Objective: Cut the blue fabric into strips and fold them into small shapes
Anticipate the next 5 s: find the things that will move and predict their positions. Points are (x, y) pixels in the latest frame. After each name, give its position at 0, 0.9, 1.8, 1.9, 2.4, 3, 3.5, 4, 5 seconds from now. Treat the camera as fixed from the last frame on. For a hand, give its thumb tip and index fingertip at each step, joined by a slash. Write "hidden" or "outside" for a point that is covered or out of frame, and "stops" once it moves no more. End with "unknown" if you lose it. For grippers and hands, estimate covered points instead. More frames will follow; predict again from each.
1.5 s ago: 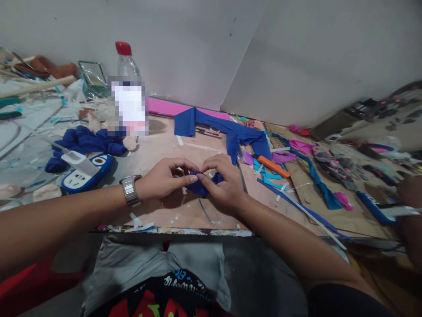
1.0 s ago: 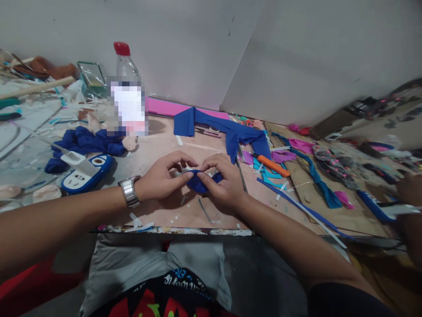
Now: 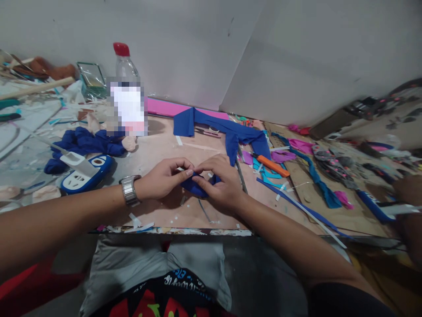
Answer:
left hand: (198, 171)/(195, 177) (190, 175)/(196, 167) (192, 172)/(194, 168) (194, 173)/(194, 172) (196, 175)/(193, 176) (195, 168)/(192, 172) (195, 171)/(194, 175) (197, 176)/(199, 177) (192, 168)/(195, 174)

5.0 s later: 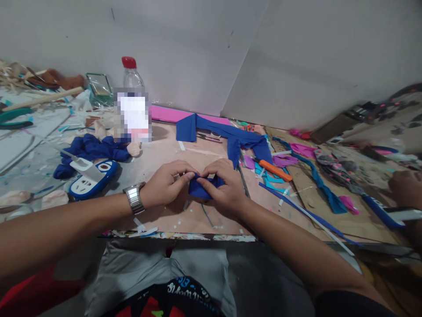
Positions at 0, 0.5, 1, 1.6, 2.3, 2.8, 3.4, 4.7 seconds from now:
left hand: (195, 174)/(198, 179) (200, 184)/(201, 181) (191, 182)/(200, 179) (198, 184)/(198, 181) (199, 180)/(199, 181) stops
right hand: (197, 179)/(201, 178) (200, 178)/(201, 177) (205, 173)/(207, 174) (198, 178)/(202, 178) stops

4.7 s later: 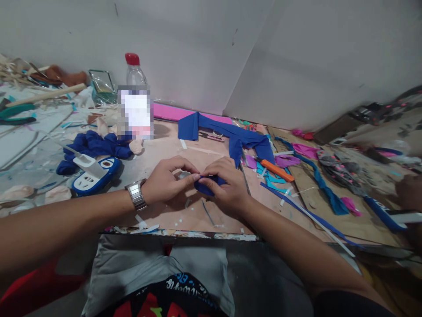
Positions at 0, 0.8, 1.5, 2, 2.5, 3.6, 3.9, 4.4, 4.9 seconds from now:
left hand: (200, 176)/(198, 175) (202, 179)/(200, 180) (203, 178)/(199, 179) (197, 185)/(202, 180) (192, 183)/(199, 181) (201, 174)/(198, 177) (202, 176)/(199, 180) (202, 185)/(200, 184) (197, 181)/(198, 176)
right hand: (199, 179)/(200, 178) (199, 183)/(204, 180) (204, 180)/(199, 177) (205, 174)/(204, 175) (211, 170)/(210, 170) (203, 176)/(204, 175) (202, 179)/(200, 175) stops

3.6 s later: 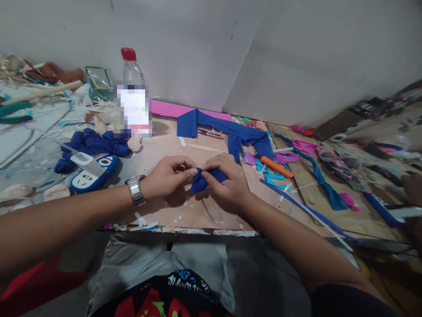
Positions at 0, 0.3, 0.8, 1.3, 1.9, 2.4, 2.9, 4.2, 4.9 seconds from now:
left hand: (200, 170)/(197, 174) (201, 173)/(198, 177) (201, 182)/(199, 181) (196, 178)/(197, 173) (199, 172)/(198, 178) (199, 174)/(197, 175) (196, 185)/(200, 185) (205, 180)/(199, 183) (200, 175)/(199, 176)
right hand: (202, 173)/(203, 172) (201, 176)/(199, 172) (201, 173)/(199, 172) (200, 174)/(198, 172) (197, 178)/(202, 172) (197, 178)/(199, 174) (199, 175)/(204, 176) (195, 183)/(201, 179) (199, 177)/(198, 174)

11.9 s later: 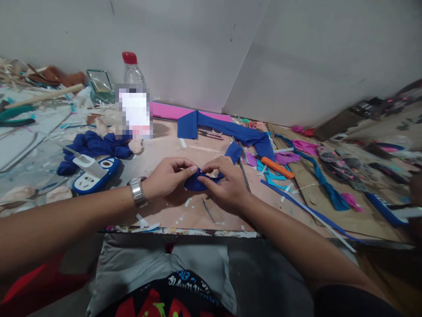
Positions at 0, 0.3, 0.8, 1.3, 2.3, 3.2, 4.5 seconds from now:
left hand: (201, 168)/(199, 173) (201, 169)/(199, 174) (201, 176)/(198, 174) (200, 173)/(199, 173) (200, 169)/(202, 168) (202, 174)/(208, 176) (202, 177)/(198, 172)

